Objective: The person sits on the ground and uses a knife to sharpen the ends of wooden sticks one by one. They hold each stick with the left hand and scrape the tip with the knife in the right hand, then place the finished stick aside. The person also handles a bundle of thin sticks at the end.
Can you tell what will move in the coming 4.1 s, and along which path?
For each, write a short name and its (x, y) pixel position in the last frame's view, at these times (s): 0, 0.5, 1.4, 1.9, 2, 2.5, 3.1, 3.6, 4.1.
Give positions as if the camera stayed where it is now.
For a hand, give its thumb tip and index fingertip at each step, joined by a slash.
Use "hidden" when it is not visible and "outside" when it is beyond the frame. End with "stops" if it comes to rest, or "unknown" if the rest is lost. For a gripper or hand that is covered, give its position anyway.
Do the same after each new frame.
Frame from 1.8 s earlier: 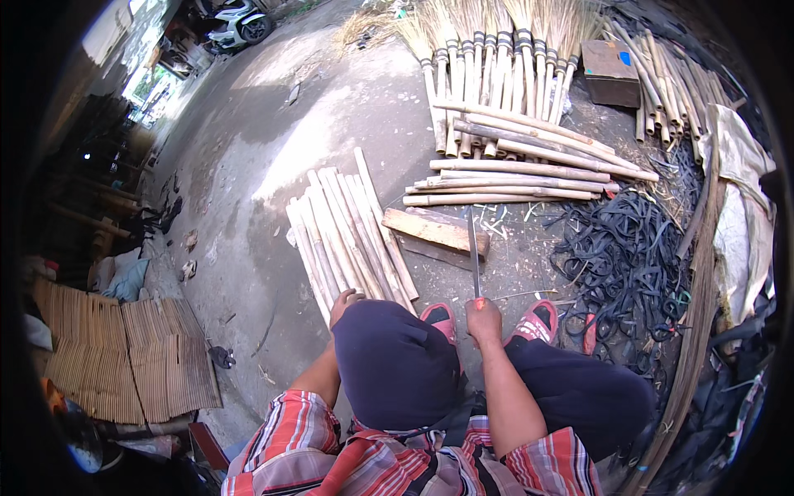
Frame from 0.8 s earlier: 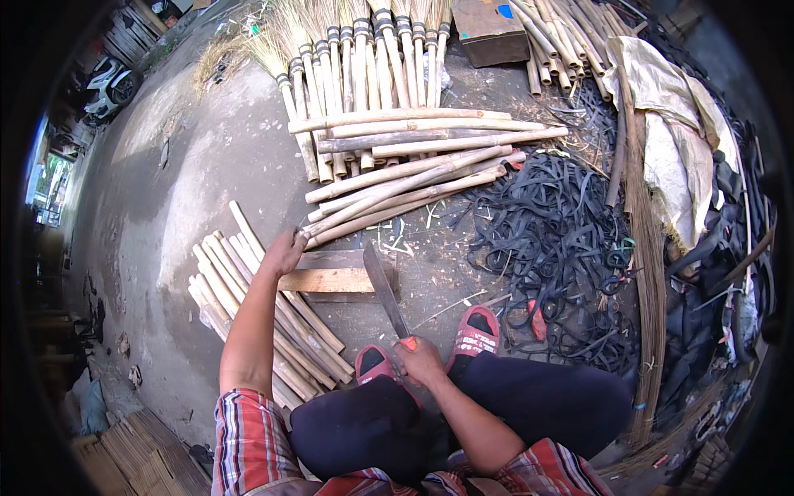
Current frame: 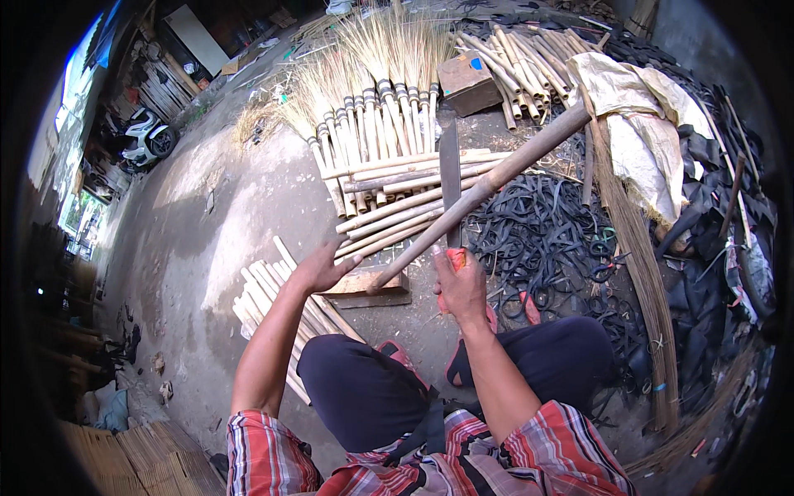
long knife with orange handle: (453, 217) (415, 230) (371, 246) (372, 244) (371, 244) (381, 234) (382, 222) (378, 242) (371, 254)
tan bamboo stick with brown end: (469, 201) (362, 239) (346, 256) (337, 259) (335, 260) (338, 261) (337, 259) (341, 263) (357, 265)
left hand: (358, 259)/(345, 238) (296, 183)/(316, 196) (255, 229)/(301, 234) (250, 241)/(296, 240) (256, 231)/(299, 240) (264, 225)/(301, 237) (248, 237)/(294, 240) (242, 235)/(289, 245) (238, 241)/(287, 240)
right hand: (438, 249)/(444, 265) (416, 272)/(427, 275) (383, 292)/(395, 293) (379, 289)/(394, 289) (378, 291)/(393, 290) (386, 292)/(399, 293) (390, 293)/(399, 297) (383, 292)/(395, 293) (381, 295)/(394, 297)

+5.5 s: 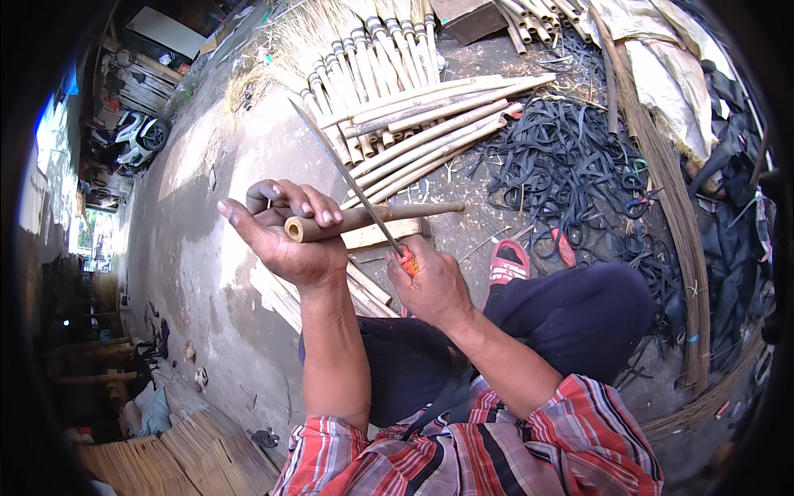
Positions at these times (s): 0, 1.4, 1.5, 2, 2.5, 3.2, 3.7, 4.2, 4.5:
long knife with orange handle: (363, 201) (479, 222) (482, 222) (471, 233) (482, 231) (469, 237) (468, 241) (469, 214) (428, 201)
tan bamboo stick with brown end: (375, 215) (339, 219) (322, 236) (290, 297) (301, 281) hidden hidden hidden hidden
slightly curved tan bamboo stick: (426, 159) (426, 159) (426, 159) (426, 159) (426, 159) (412, 158) (411, 155) (272, 187) (239, 242)
left hand: (220, 214)/(282, 201) (231, 211)/(245, 227) (204, 269)/(220, 278) (319, 340)/(334, 332) (346, 317)/(336, 327) (350, 217)/(342, 209) (350, 228)/(343, 217) (152, 184)/(170, 184) (99, 227)/(113, 216)
right hand: (398, 251)/(414, 252) (465, 236)/(462, 247) (470, 232)/(465, 243) (464, 239)/(462, 247) (474, 239)/(472, 247) (462, 257)/(460, 261) (460, 259)/(457, 265) (455, 235)/(453, 247) (425, 244)/(437, 244)

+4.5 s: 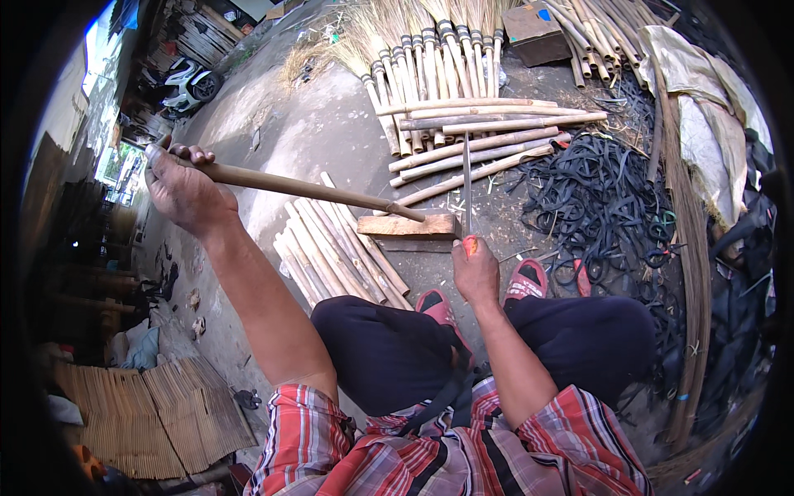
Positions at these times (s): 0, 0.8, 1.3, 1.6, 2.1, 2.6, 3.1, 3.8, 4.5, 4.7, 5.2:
long knife with orange handle: (469, 205) (423, 217) (409, 225) (416, 214) (418, 218) (420, 222) (441, 236) (420, 186) (411, 210) (421, 231) (442, 244)
slightly curved tan bamboo stick: (304, 190) (286, 195) (295, 193) (288, 183) (309, 184) (320, 184) (331, 182) (312, 187) (324, 180) stops
left hand: (153, 147)/(168, 141) (146, 181)/(163, 168) (170, 174)/(189, 155) (173, 159)/(190, 137) (194, 144)/(217, 135) (195, 135)/(214, 132) (211, 127)/(229, 124) (193, 141)/(212, 138) (203, 124)/(220, 128) stops
right hand: (457, 243)/(468, 246) (431, 256)/(443, 260) (425, 266)/(436, 264) (427, 255)/(435, 263) (427, 264)/(441, 263) (427, 263)/(438, 270) (438, 256)/(450, 260) (425, 242)/(431, 254) (411, 258)/(425, 254) (421, 246)/(421, 264) (434, 265)/(444, 271)

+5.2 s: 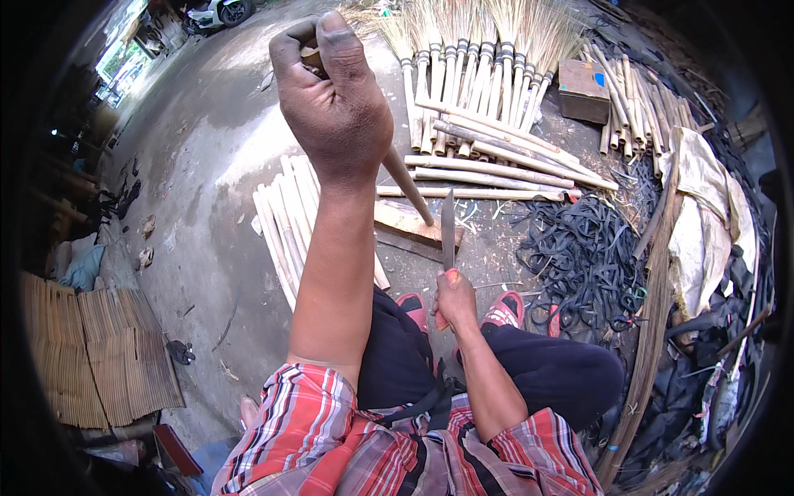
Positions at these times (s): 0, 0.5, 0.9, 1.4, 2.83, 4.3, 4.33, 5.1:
long knife with orange handle: (448, 254) (429, 203) (436, 224) (384, 212) (415, 217) (444, 249) (443, 250) (441, 259)
slightly curved tan bamboo stick: (387, 155) (372, 151) (374, 153) (336, 172) (353, 181) (307, 226) (305, 225) hidden
left hand: (341, 25)/(344, 35) (270, 61)/(302, 61) (254, 64)/(286, 56) (179, 116)/(218, 105) (175, 100)/(217, 129) (323, 240)/(310, 243) (322, 243)/(307, 245) (414, 195)/(413, 178)
right hand: (435, 273)/(441, 280) (427, 259)/(436, 259) (430, 274)/(439, 276) (403, 264)/(413, 265) (411, 261)/(420, 264) (442, 287)/(448, 291) (442, 287)/(448, 291) (436, 290)/(436, 298)

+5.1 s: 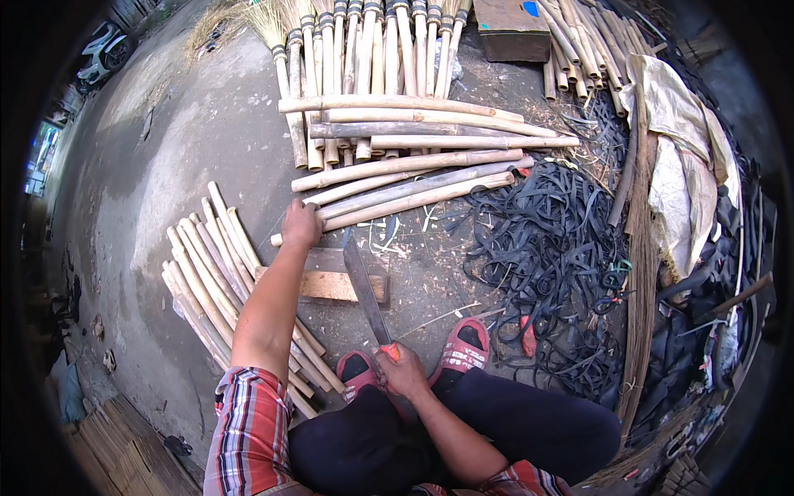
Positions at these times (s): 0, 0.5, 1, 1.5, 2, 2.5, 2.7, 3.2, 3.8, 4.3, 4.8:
long knife with orange handle: (371, 308) (423, 276) (369, 275) (313, 287) (316, 282) (318, 276) (294, 292) (304, 304) (310, 303) (318, 288) (285, 302)
grayish bamboo stick: (416, 186) (304, 203) hidden hidden hidden hidden hidden hidden hidden hidden hidden
left hand: (319, 225)/(312, 202) (151, 177)/(160, 170) unknown
right hand: (375, 350)/(379, 356) (400, 325)/(400, 330) (368, 336)/(379, 332) (321, 344)/(335, 341) (333, 338)/(348, 339) (338, 340)/(353, 337) (326, 362)/(341, 356) (336, 366)/(348, 359) (331, 360)/(347, 356) (340, 356)/(353, 352) (320, 364)/(332, 357)

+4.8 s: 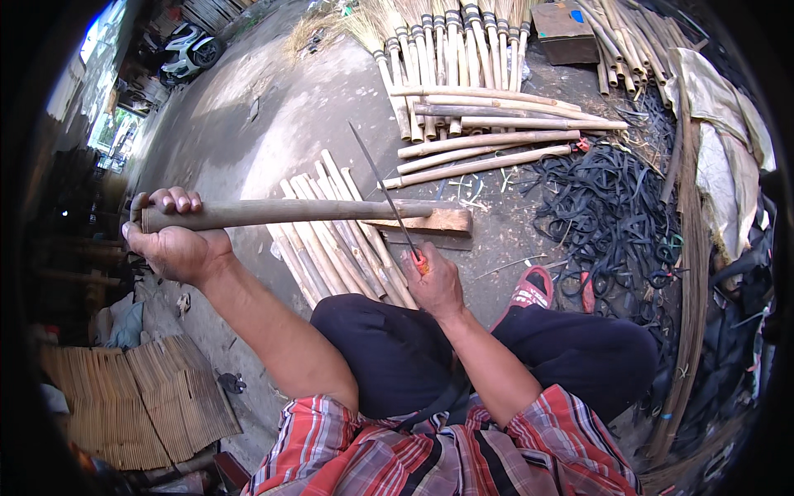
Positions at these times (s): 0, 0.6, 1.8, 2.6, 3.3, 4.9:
long knife with orange handle: (392, 206) (412, 218) (420, 216) (455, 237) (454, 243) (502, 244)
grayish bamboo stick: (292, 211) (299, 215) (306, 183) (310, 240) hidden hidden
pale bamboo stick: (475, 166) (475, 166) (475, 166) (475, 166) (477, 162) (214, 275)
left hand: (127, 225)/(149, 194) (114, 246)/(150, 200) (155, 172)/(191, 127) (331, 246)/(321, 247) (392, 191)/(383, 179) (231, 246)/(238, 242)
right hand: (410, 258)/(419, 261) (414, 263)/(423, 266) (433, 267)/(441, 267) (464, 274)/(471, 280) (456, 277)/(462, 286) (491, 255)/(489, 263)

